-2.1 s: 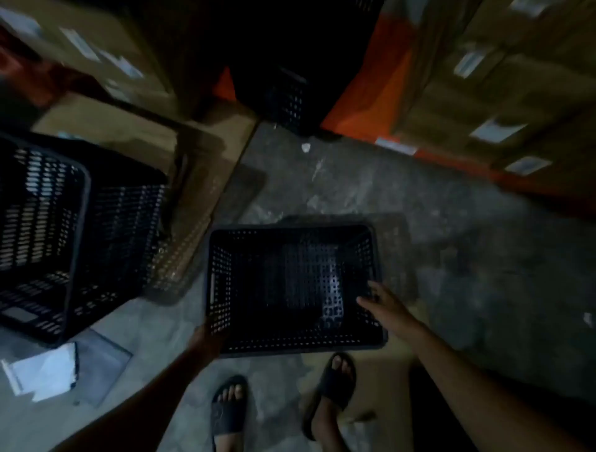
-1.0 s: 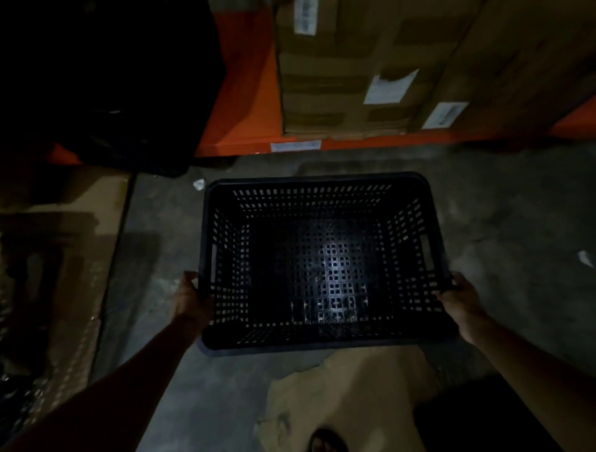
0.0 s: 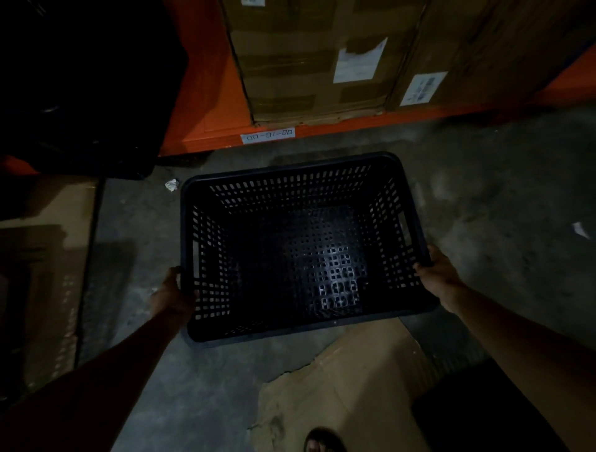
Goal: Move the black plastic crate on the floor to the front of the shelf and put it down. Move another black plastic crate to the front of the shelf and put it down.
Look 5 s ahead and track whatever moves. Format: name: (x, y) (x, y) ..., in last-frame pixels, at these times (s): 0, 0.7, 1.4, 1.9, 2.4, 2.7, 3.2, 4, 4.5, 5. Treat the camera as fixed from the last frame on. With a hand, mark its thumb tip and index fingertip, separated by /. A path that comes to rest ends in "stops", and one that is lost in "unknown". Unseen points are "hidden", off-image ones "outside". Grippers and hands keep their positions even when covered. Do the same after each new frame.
black perforated plastic crate: (307, 248) (277, 218) (277, 218) (277, 218) (277, 218) (277, 218) hidden hidden hidden hidden
black perforated plastic crate: (484, 415) (484, 415) outside outside (586, 424) (479, 352) (332, 248) (309, 237) (332, 241) (325, 236)
left hand: (200, 292)/(182, 270) (326, 396)/(319, 352) outside/(517, 429) (557, 451)/(539, 421) outside (501, 393)/(418, 352) (48, 260)/(26, 272) (62, 261)/(37, 239) (84, 284)/(63, 258) (82, 272)/(61, 269)
right hand: (412, 265)/(414, 251) (509, 433)/(526, 399) outside outside unknown

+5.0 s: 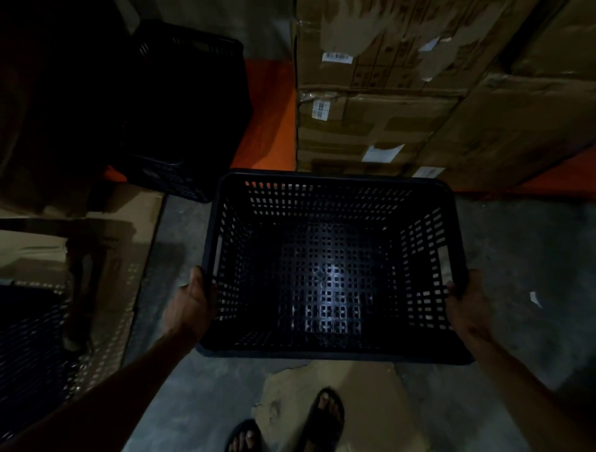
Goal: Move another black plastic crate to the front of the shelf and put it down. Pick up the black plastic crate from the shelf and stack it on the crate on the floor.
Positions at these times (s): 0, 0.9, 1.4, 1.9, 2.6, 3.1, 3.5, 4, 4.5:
black perforated plastic crate: (335, 267) (334, 271) (333, 271) (334, 269) (346, 294) stops
black perforated plastic crate: (182, 110) (182, 110) (182, 110) (182, 110) (182, 110) (182, 110) (178, 117) (162, 105) (17, 66)
left hand: (215, 283)/(200, 279) (215, 290)/(200, 276) (214, 290)/(199, 279) (217, 289)/(199, 272) (166, 193)/(162, 200) (144, 146)/(148, 163) (150, 163)/(157, 163) (102, 165)/(105, 160) outside
right hand: (451, 285)/(458, 278) (453, 295)/(472, 286) (450, 300)/(467, 292) (450, 299)/(467, 292) (273, 185)/(284, 164) (188, 121)/(210, 116) (188, 149)/(202, 139) (161, 150)/(183, 135) outside

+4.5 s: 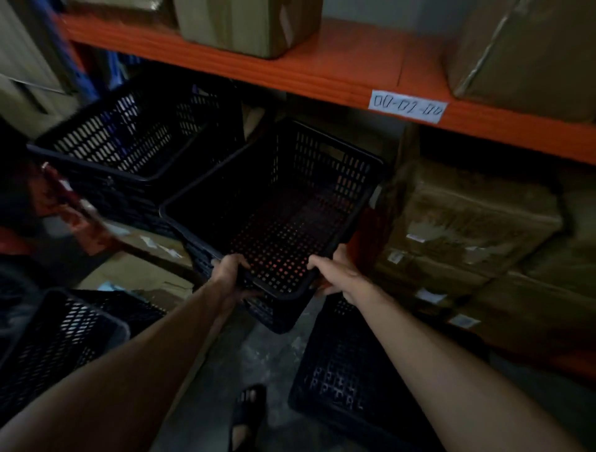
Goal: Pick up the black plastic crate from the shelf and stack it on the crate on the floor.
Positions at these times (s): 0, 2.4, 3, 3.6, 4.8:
black perforated plastic crate: (277, 216) (417, 346) (420, 346) (424, 343) (429, 344)
left hand: (246, 269)/(241, 259) (329, 317)/(335, 296) (334, 320)/(327, 296) (342, 326)/(337, 270) (349, 325)/(331, 270)
right hand: (307, 264)/(322, 243) outside/(587, 446) (579, 450)/(588, 445) outside (548, 448)/outside

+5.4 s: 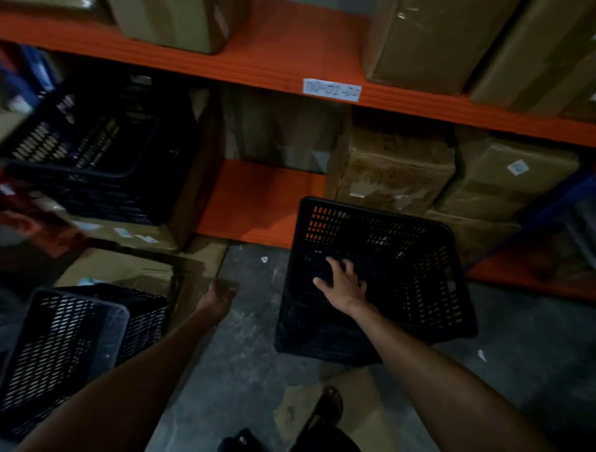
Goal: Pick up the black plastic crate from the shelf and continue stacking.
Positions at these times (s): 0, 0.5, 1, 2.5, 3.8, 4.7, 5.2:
black perforated plastic crate: (107, 140) (107, 140) (107, 140) (73, 194) (420, 229) (425, 226) (419, 228)
left hand: (233, 293)/(220, 284) (126, 285)/(123, 287) (69, 173)/(75, 187) outside (275, 183)/(287, 178) (318, 190)/(314, 184) (311, 198)/(312, 195)
right hand: (315, 276)/(328, 259) (194, 246)/(209, 227) (147, 146)/(159, 146) (207, 180)/(230, 177) (576, 266)/(582, 246) (549, 267)/(552, 254) (551, 269)/(544, 257)

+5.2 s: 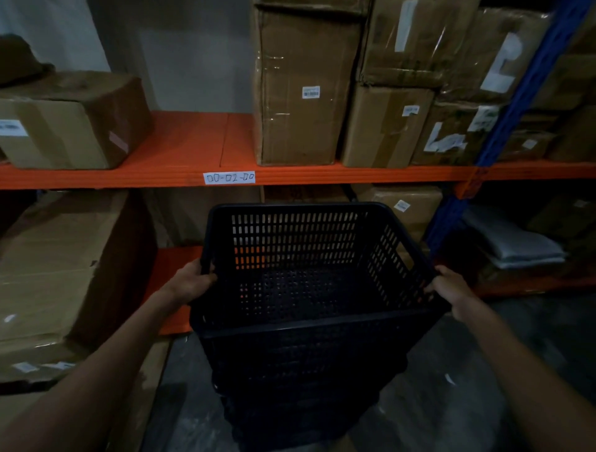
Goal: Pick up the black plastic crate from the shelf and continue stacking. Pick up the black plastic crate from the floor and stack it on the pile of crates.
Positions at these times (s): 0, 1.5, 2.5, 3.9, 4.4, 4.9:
black perforated plastic crate: (312, 284) (312, 294) (318, 345) stops
left hand: (215, 280)/(217, 277) (220, 290)/(199, 251) outside outside outside outside
right hand: (430, 289)/(422, 280) (424, 280)/(429, 268) outside outside outside outside

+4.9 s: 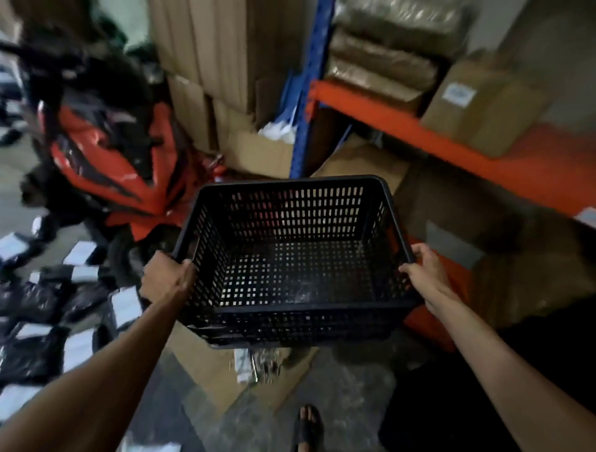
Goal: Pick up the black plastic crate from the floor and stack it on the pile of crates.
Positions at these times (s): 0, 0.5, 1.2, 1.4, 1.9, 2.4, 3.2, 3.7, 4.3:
black perforated plastic crate: (296, 261) (457, 222) outside outside outside outside outside outside outside
left hand: (187, 266)/(175, 270) (299, 159)/(273, 164) outside outside outside outside outside outside outside
right hand: (403, 266)/(404, 258) outside outside outside unknown

